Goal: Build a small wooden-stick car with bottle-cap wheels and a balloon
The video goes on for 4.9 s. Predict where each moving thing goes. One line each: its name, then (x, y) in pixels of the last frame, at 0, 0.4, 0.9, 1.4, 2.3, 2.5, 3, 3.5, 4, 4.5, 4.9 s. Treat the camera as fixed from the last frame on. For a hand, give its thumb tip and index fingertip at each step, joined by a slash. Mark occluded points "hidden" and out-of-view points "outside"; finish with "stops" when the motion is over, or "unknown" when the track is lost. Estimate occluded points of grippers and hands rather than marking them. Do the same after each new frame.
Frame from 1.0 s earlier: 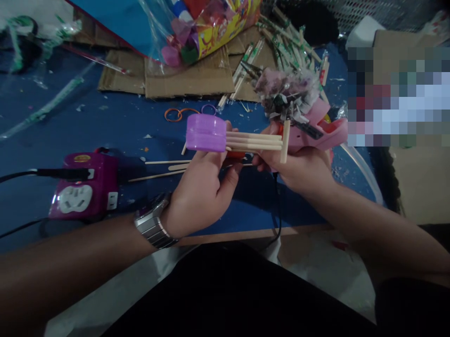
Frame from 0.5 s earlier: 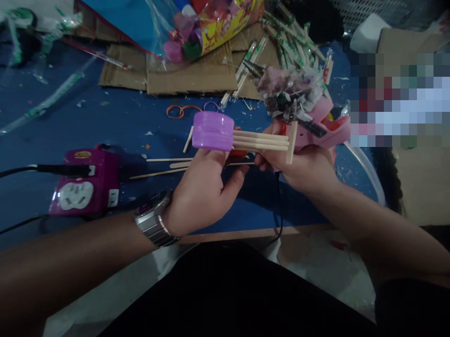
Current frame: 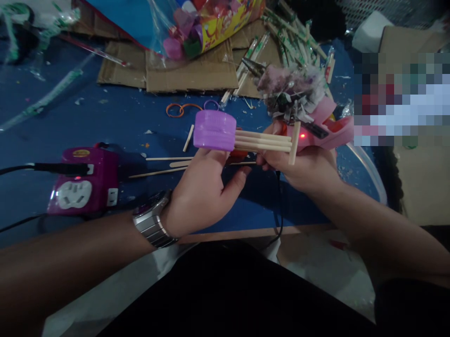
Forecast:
wooden-stick car with purple and orange cap wheels: (245, 141) (245, 142) (245, 142) (246, 142) (240, 148) (240, 148) (235, 143) (225, 150) (214, 143) (210, 139) (217, 139)
pink hot glue gun: (309, 122) (309, 121) (308, 121) (309, 121) (309, 121) (308, 121) (306, 121) (308, 119) (313, 111) (297, 119) (298, 121)
left hand: (242, 169)/(242, 156) (244, 171)/(242, 156) (244, 170)/(244, 155) (245, 172)/(244, 155) (249, 174)/(252, 130) (248, 175)/(250, 124) (249, 172)/(253, 151) (248, 163)/(255, 150) (252, 161)/(253, 138) (258, 155)/(251, 134) (257, 159)/(256, 144)
right hand: (255, 146)/(263, 152) (257, 148)/(266, 153) (254, 148)/(270, 152) (256, 147)/(270, 150) (251, 147)/(260, 146) (252, 148)/(262, 145) (248, 145)/(259, 152) (257, 139)/(261, 149) (288, 103)/(272, 134) (245, 152)/(249, 138) (242, 148)/(250, 139)

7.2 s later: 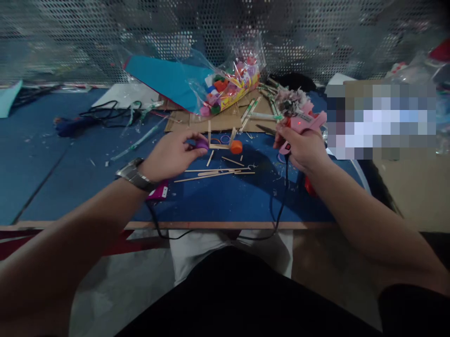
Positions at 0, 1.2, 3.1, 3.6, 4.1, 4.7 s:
pink hot glue gun: (299, 123) (285, 131) (264, 134) (266, 146) (260, 150) (248, 147)
clear bag of colorful bottle caps with yellow label: (231, 86) (231, 86) (231, 86) (231, 86) (231, 86) (220, 83)
right hand: (273, 124)/(280, 130) (259, 140)/(267, 139) (249, 155)/(257, 146) (256, 159)/(263, 157) (271, 147)/(267, 148) (219, 78)/(202, 75)

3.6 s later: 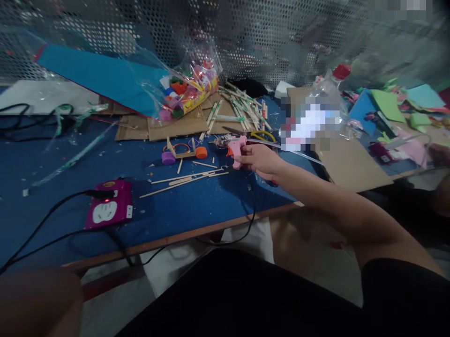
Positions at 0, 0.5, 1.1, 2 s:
pink hot glue gun: (236, 147) (231, 151) (219, 150) (219, 150)
clear bag of colorful bottle caps with yellow label: (188, 90) (188, 90) (177, 86) (208, 73)
right hand: (228, 160)/(234, 157) (240, 148)/(236, 149) (178, 82)/(157, 76) (207, 72)/(210, 76)

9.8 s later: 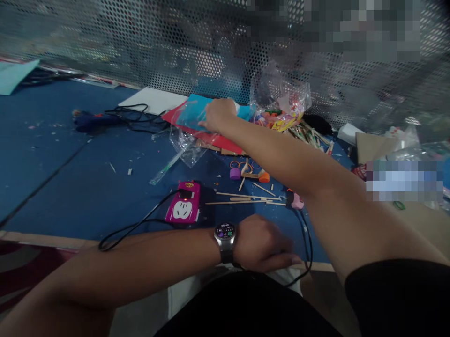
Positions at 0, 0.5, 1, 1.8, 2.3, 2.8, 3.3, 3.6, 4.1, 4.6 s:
yellow clay packet: hidden hidden hidden (205, 99) (290, 231) (288, 246) (279, 212) (279, 209) (275, 212) (274, 211)
bag of pink and pastel clay packets: hidden (215, 99) (207, 108) stops
empty clear plastic bag: (188, 145) (212, 126) (195, 129) (153, 135) stops
left hand: (301, 267)/(283, 259) (300, 266)/(285, 260) (300, 260)/(283, 256) (299, 238)/(288, 237) (307, 253)/(292, 232) (302, 262)/(283, 247) (287, 220)/(287, 212) (282, 213)/(284, 203) (288, 217)/(281, 212) (288, 215)/(281, 214)

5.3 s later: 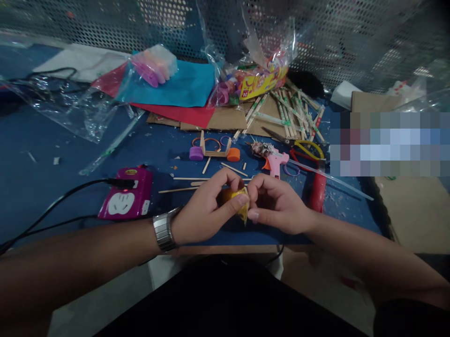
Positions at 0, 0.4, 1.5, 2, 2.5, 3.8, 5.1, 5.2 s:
yellow clay packet: (238, 200) (237, 201) (237, 203) (237, 201) (246, 198) (266, 218) (253, 221) (254, 220)
left hand: (249, 196)/(235, 194) (249, 198)/(236, 195) (249, 199)/(239, 197) (248, 196)/(246, 198) (246, 187)/(244, 196) (260, 202)/(240, 221) (245, 202)/(242, 212) (245, 202)/(242, 212)
right hand: (246, 217)/(254, 201) (243, 227)/(255, 206) (245, 223)/(254, 207) (246, 217)/(256, 202) (244, 205)/(246, 186) (248, 204)/(253, 205) (243, 206)/(245, 206) (244, 207)/(246, 205)

